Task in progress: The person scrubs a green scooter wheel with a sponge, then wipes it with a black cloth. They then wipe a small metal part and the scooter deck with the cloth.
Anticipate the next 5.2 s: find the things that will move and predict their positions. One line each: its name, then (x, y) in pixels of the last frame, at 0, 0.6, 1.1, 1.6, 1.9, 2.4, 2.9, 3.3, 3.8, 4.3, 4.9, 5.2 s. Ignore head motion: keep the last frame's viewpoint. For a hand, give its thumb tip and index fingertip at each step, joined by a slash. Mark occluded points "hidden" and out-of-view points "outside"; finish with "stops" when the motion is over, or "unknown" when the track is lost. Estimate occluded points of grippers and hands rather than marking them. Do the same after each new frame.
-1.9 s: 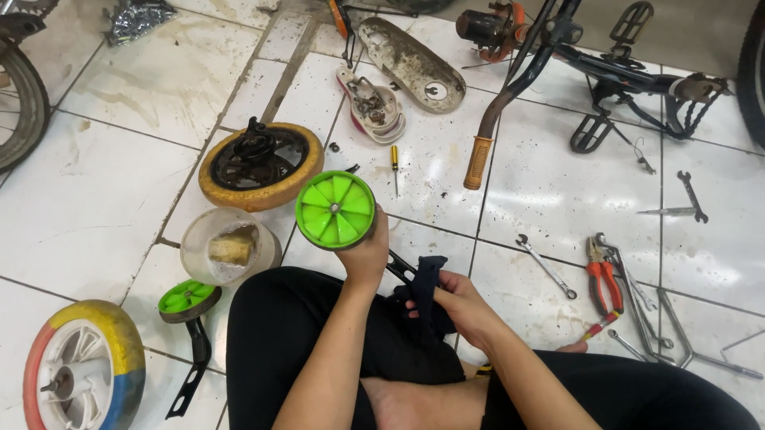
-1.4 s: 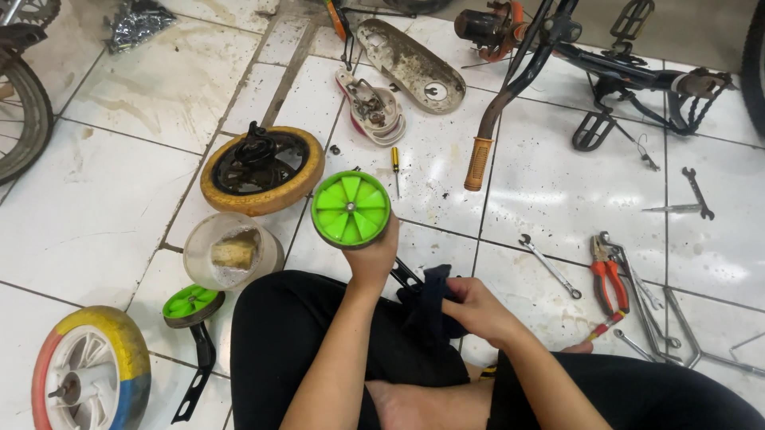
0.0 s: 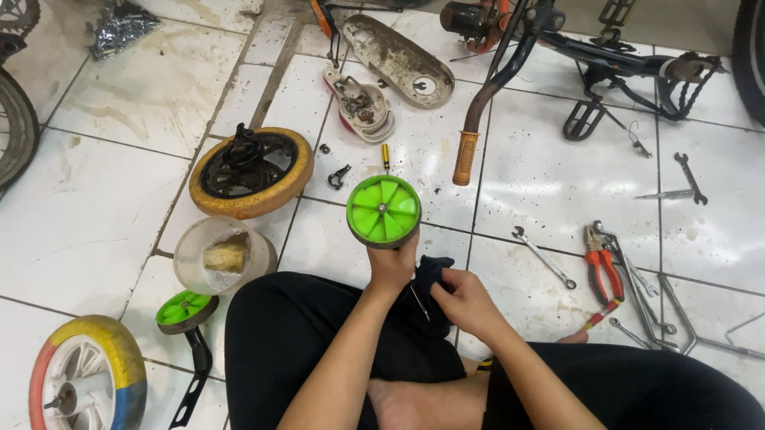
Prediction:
green training wheel with black bracket: (386, 221) (391, 219) (430, 210) (416, 208) (416, 206) (403, 208) (382, 210) (407, 198) (408, 199) (378, 207) (386, 217) (389, 223)
black cloth: (430, 290) (445, 279) (433, 291) (447, 285) (468, 257) (435, 265) (434, 270) (470, 258) (434, 254) (445, 267) (430, 264) (429, 265)
left hand: (415, 229)/(410, 217) (419, 226)/(423, 248) (427, 221)/(448, 239) (421, 219)/(427, 236) (421, 219)/(436, 226) (415, 219)/(422, 220) (393, 209)/(397, 219) (387, 206)/(412, 208) (385, 211)/(413, 200) (384, 220)/(388, 211) (379, 221)/(393, 219) (392, 219)/(410, 220)
right hand: (428, 285)/(424, 292) (450, 256)/(441, 272) (430, 270)/(433, 292) (469, 252)/(457, 280) (486, 246)/(474, 246) (429, 278)/(435, 293) (444, 273)/(449, 288) (491, 253)/(477, 236) (431, 280)/(423, 268) (475, 261)/(470, 280) (433, 268)/(428, 267) (437, 264)/(431, 273)

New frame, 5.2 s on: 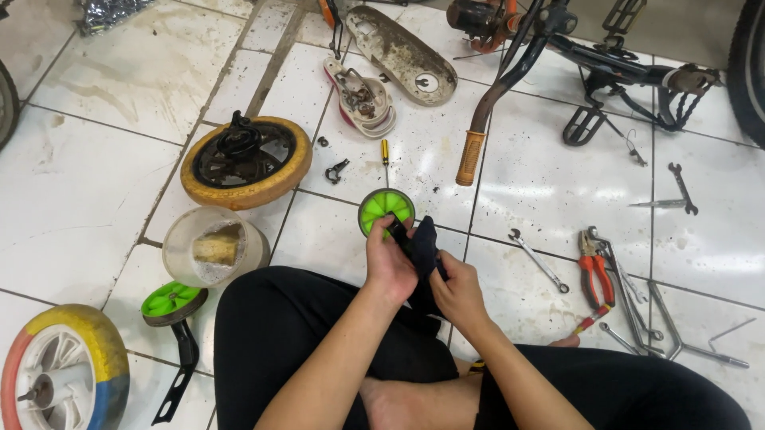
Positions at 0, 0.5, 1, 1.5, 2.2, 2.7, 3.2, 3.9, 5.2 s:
green training wheel with black bracket: (388, 219) (374, 219) (344, 212) (316, 207) (327, 206) (366, 214) (320, 205) (368, 221) (410, 209)
black cloth: (426, 263) (467, 268) (456, 268) (449, 262) (451, 262) (442, 272) (458, 279) (424, 266) (480, 266)
left hand: (391, 215)/(409, 217) (377, 210)/(390, 214) (346, 202)/(355, 208) (321, 197)/(328, 201) (330, 199)/(339, 202) (374, 211)/(378, 220) (328, 197)/(330, 207) (380, 213)/(380, 226) (447, 259)/(432, 244)
right hand: (434, 262)/(428, 271) (501, 241)/(486, 237) (505, 229)/(482, 244) (507, 264)/(506, 249) (483, 264)/(499, 259) (438, 282)/(431, 266) (461, 259)/(466, 252) (416, 263)/(433, 266) (423, 293)/(422, 264)

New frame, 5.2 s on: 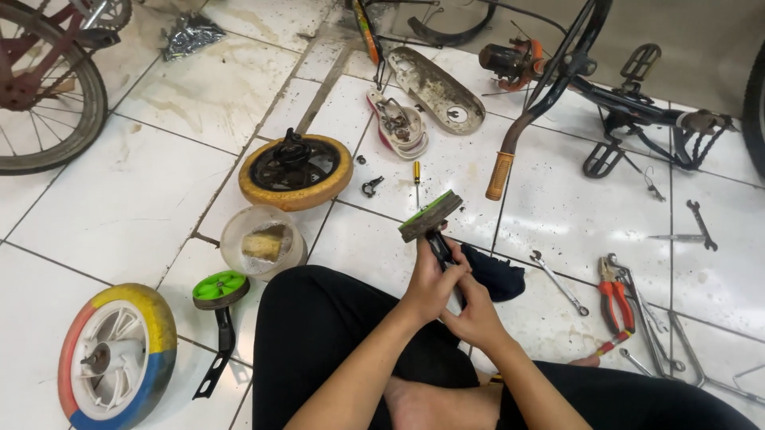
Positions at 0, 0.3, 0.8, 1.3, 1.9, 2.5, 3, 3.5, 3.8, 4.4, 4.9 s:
green training wheel with black bracket: (432, 223) (440, 227) (441, 228) (450, 232) (448, 229) (451, 232) (451, 231) (460, 232) (445, 225) (440, 226) (436, 226)
black cloth: (495, 275) (475, 280) (473, 252) (476, 261) (477, 264) (481, 261) (484, 266) (497, 258) (468, 252) (504, 255) (485, 270)
left hand: (465, 268)/(451, 253) (439, 240)/(452, 252) (434, 229)/(468, 235) (453, 238)/(465, 240) (456, 240)/(462, 234) (458, 242)/(465, 242) (462, 245)/(461, 232) (461, 246)/(461, 239) (449, 240)/(456, 234) (436, 234)/(448, 233) (430, 235)/(445, 225)
right hand: (439, 306)/(439, 278) (470, 300)/(481, 255) (477, 275)/(478, 256) (476, 259)/(487, 255) (484, 261)/(488, 257) (492, 259)/(493, 259) (494, 258)/(495, 258) (501, 255)/(509, 249) (460, 271)/(470, 259) (467, 268)/(462, 262) (502, 265)/(496, 248)

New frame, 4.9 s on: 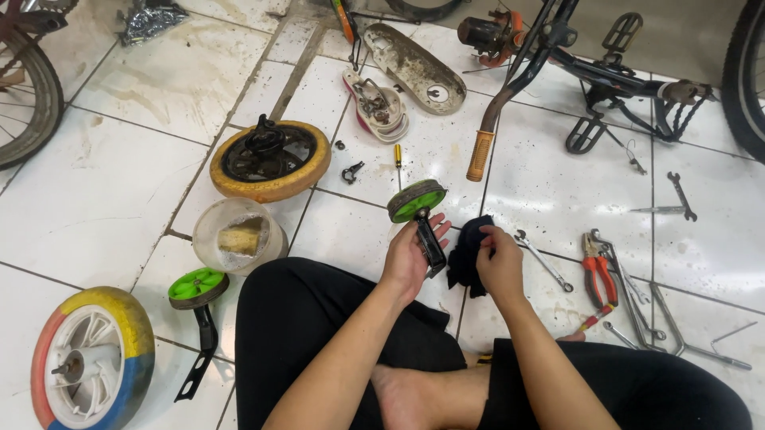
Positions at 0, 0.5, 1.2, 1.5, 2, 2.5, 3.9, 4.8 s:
green training wheel with black bracket: (420, 211) (423, 213) (428, 212) (418, 210) (418, 210) (409, 207) (260, 282) (129, 389)
black cloth: (470, 254) (461, 267) (438, 255) (439, 267) (435, 265) (440, 277) (433, 272) (433, 272)
left hand: (413, 221)/(428, 210) (410, 217)/(436, 214) (417, 216)/(437, 216) (411, 218)/(424, 212) (406, 215)/(427, 209) (399, 211)/(420, 208) (261, 330)/(261, 294) outside/(105, 419)
right hand: (487, 249)/(480, 231) (462, 252)/(469, 246) (437, 251)/(431, 234) (439, 269)/(430, 258) (438, 262)/(428, 249) (447, 262)/(432, 257) (313, 313)/(300, 313) outside/(152, 420)

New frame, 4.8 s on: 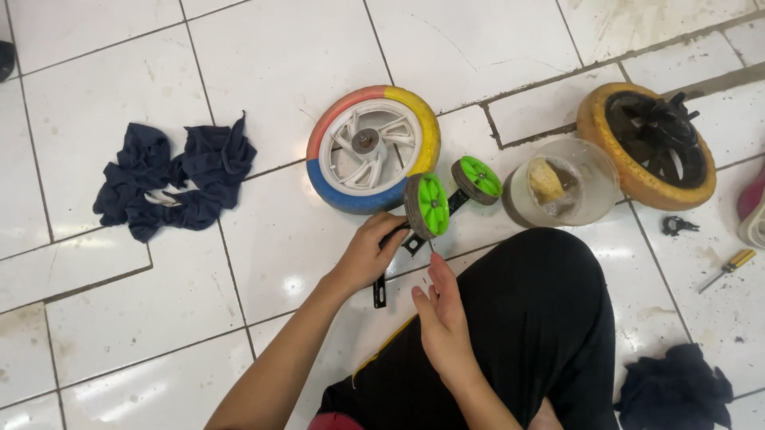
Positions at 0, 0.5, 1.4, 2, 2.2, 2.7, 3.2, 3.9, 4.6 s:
green training wheel with black bracket: (421, 213) (430, 222) (477, 236) stops
black cloth: (673, 391) (673, 391) (673, 391) (662, 383) (674, 391) (696, 406) (698, 406) outside outside
small dark metal clamp: (678, 225) (678, 225) (678, 225) (678, 225) (678, 225) (693, 235) (705, 268) outside outside
left hand: (404, 236)/(410, 223) (403, 234)/(409, 225) outside (712, 319)/(699, 301) (745, 332)/(735, 310) (690, 266)/(705, 239) (698, 283)/(734, 271) outside outside
right hand: (417, 297)/(431, 258) (431, 258)/(451, 235) (721, 422)/outside (668, 410)/(677, 399) (682, 417)/(691, 407) (719, 429)/(720, 419) outside/(733, 424) outside outside

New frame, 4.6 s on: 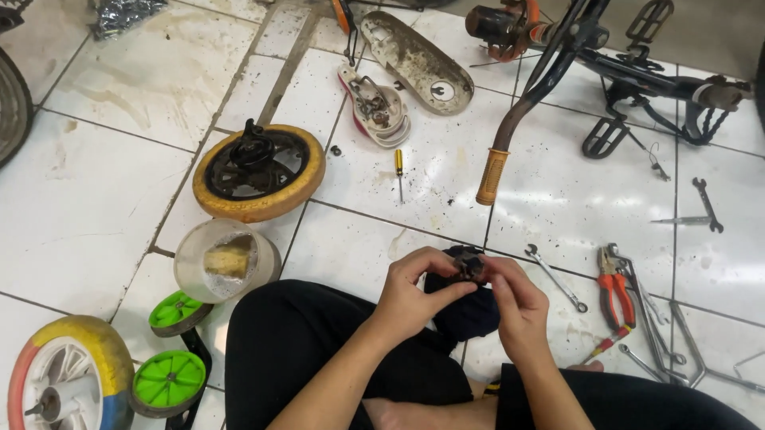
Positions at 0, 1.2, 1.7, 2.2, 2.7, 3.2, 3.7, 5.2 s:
black cloth: (464, 305) (461, 296) (468, 290) (467, 288) (469, 275) (461, 277) (457, 286) (466, 288)
small dark metal clamp: (469, 266) (437, 251) (442, 248) (463, 256) (444, 245) (443, 244) (454, 259) (445, 269)
left hand: (473, 289)/(455, 273) (430, 250)/(431, 245) (437, 255)/(440, 233) (460, 271)/(461, 250) (448, 254)/(440, 231) (452, 264)/(441, 231) (464, 294)/(458, 243) (453, 280)/(455, 272)
right hand: (497, 274)/(481, 256) (479, 262)/(476, 245) (496, 263)/(490, 242) (484, 261)/(479, 248) (491, 258)/(490, 248) (479, 266)/(464, 253) (468, 269)/(452, 273) (477, 261)/(480, 258)

